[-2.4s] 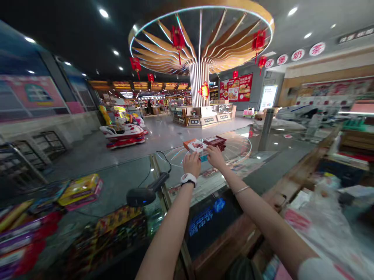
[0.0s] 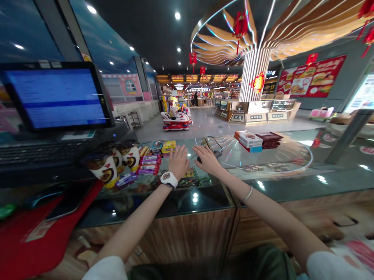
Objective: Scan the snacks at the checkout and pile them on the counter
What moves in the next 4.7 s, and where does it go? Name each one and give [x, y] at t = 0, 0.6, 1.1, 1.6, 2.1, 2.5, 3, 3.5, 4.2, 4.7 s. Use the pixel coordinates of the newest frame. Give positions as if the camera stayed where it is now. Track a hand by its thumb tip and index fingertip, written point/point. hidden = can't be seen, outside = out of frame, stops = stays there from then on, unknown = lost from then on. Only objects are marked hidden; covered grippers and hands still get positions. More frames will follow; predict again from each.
yellow snack box: [169, 146] [169, 146] [168, 147] [169, 148] [176, 142] [184, 143] [198, 142] [197, 147] [198, 150] [197, 151]
left hand: [187, 159]/[188, 149] [168, 158]/[168, 149] [169, 159]/[168, 148] [167, 157]/[169, 150] [172, 153]/[175, 148] [179, 153]/[183, 148] [191, 149]/[193, 143] [193, 154]/[193, 144] [190, 154]/[193, 149] [190, 155]/[192, 148]
right hand: [196, 161]/[191, 149] [179, 158]/[173, 147] [177, 156]/[171, 148] [176, 154]/[170, 150] [182, 151]/[176, 146] [190, 153]/[184, 146] [207, 147]/[203, 139] [203, 151]/[200, 145] [205, 152]/[202, 147] [207, 152]/[204, 139]

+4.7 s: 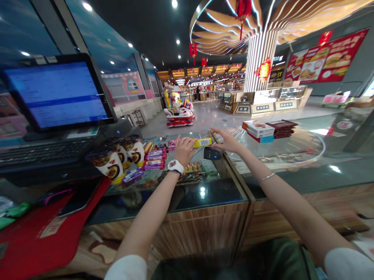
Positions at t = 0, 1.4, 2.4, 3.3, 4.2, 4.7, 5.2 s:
yellow snack box: [202, 142] [194, 141] [190, 142] [192, 141] [200, 139] [229, 142] [253, 137]
black handheld barcode scanner: [213, 153] [215, 141] [212, 143] [212, 151] [208, 150] stops
left hand: [196, 147]/[197, 140] [188, 146]/[189, 140] [185, 147]/[186, 141] [186, 146]/[187, 140] [193, 143]/[194, 137] [219, 146]/[223, 139] [241, 143]/[246, 133]
right hand: [214, 144]/[210, 130] [220, 148]/[217, 142] [218, 149]/[217, 144] [222, 154]/[212, 148] [220, 146]/[213, 132] [238, 146]/[232, 138] [259, 145]/[255, 140]

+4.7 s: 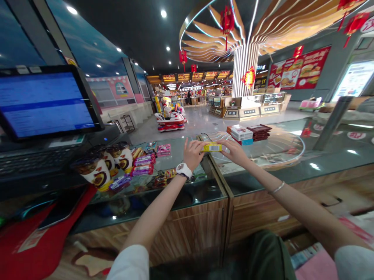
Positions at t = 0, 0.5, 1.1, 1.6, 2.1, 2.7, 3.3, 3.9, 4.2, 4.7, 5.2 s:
yellow snack box: [213, 147] [233, 142] [228, 140] [227, 140] [227, 138] [227, 136] [227, 136] [229, 137] [229, 137] [225, 136] [223, 135]
left hand: [204, 151]/[207, 144] [224, 148]/[228, 139] [226, 147]/[227, 142] [227, 151]/[229, 144] [227, 150]/[228, 142] [226, 147]/[226, 140] [226, 146]/[226, 138] [215, 148]/[216, 139] [201, 150]/[200, 141] [222, 150]/[222, 142] [222, 149]/[222, 142]
right hand: [220, 151]/[215, 143] [240, 149]/[236, 145] [233, 146]/[228, 142] [234, 144]/[231, 143] [234, 148]/[229, 141] [230, 147]/[228, 141] [230, 148]/[228, 140] [219, 151]/[218, 139] [207, 150]/[206, 139] [223, 145]/[223, 136] [223, 144]/[223, 137]

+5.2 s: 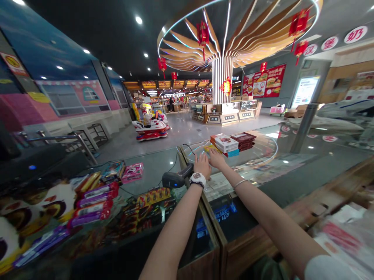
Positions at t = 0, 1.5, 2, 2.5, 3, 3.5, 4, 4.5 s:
pink snack pack: [133, 172] [133, 172] [133, 172] [133, 172] [137, 176] [139, 178] [143, 188] [143, 187]
left hand: [209, 166]/[208, 156] [199, 162]/[197, 151] [152, 178]/[153, 163] [133, 186]/[133, 173] [135, 188]/[135, 175] [135, 189]/[139, 185] [139, 198]/[142, 191] [156, 192]/[148, 180]
right hand: [209, 158]/[209, 150] [204, 161]/[202, 147] [165, 177]/[158, 159] [144, 185]/[140, 170] [144, 188]/[143, 174] [146, 189]/[143, 178] [151, 199]/[144, 189] [167, 179]/[160, 170]

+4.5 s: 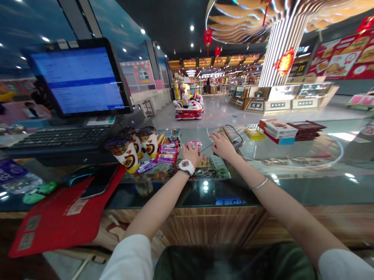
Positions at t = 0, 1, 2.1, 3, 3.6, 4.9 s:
pink snack pack: [193, 147] [210, 135] [222, 135] [220, 136] [212, 134] [208, 136]
black handheld barcode scanner: [229, 148] [229, 148] [229, 148] [229, 148] [224, 149] [236, 136]
left hand: [203, 153]/[197, 143] [207, 148]/[212, 137] [214, 139]/[217, 134] [211, 140]/[213, 134] [204, 139]/[206, 132] [201, 140]/[203, 134]
right hand: [214, 145]/[209, 137] [222, 142]/[216, 129] [224, 140]/[220, 131] [223, 140]/[221, 127] [232, 153]/[222, 147] [237, 144]/[235, 141]

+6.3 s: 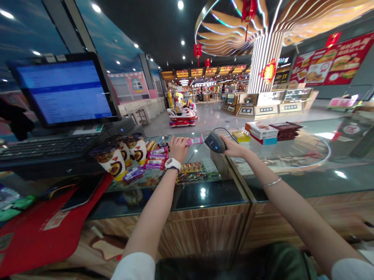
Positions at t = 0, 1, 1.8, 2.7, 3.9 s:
pink snack pack: [195, 141] [197, 141] [210, 141] [251, 140] [245, 133]
black handheld barcode scanner: [216, 143] [210, 155] [208, 152] stops
left hand: [188, 145]/[190, 140] [190, 144]/[192, 139] [202, 145]/[204, 139] [240, 144]/[246, 139] [231, 135]/[238, 122]
right hand: [220, 152]/[214, 141] [220, 158]/[209, 154] [219, 144]/[213, 138] [257, 146]/[253, 138] [243, 144]/[247, 132]

